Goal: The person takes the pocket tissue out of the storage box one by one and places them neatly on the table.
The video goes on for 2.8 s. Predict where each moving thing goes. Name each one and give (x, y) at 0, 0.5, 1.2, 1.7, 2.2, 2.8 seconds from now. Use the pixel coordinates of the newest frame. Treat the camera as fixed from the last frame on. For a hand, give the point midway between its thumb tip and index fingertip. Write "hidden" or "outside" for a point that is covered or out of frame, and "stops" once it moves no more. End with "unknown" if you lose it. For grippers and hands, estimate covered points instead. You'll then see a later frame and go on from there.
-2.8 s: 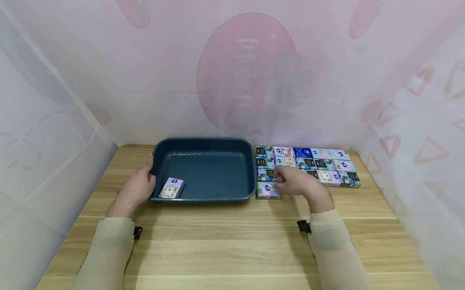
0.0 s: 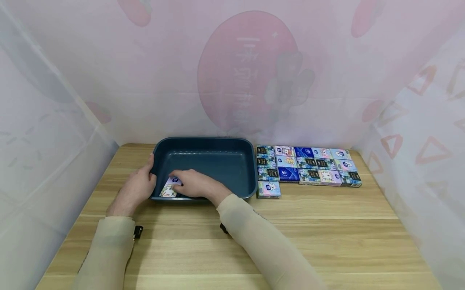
lilac pocket tissue pack with cartoon print: (171, 187) (170, 187) (177, 186) (191, 183) (209, 173) (238, 169)
right hand: (165, 181) (163, 181) (170, 178) (186, 175) (207, 167) (235, 164)

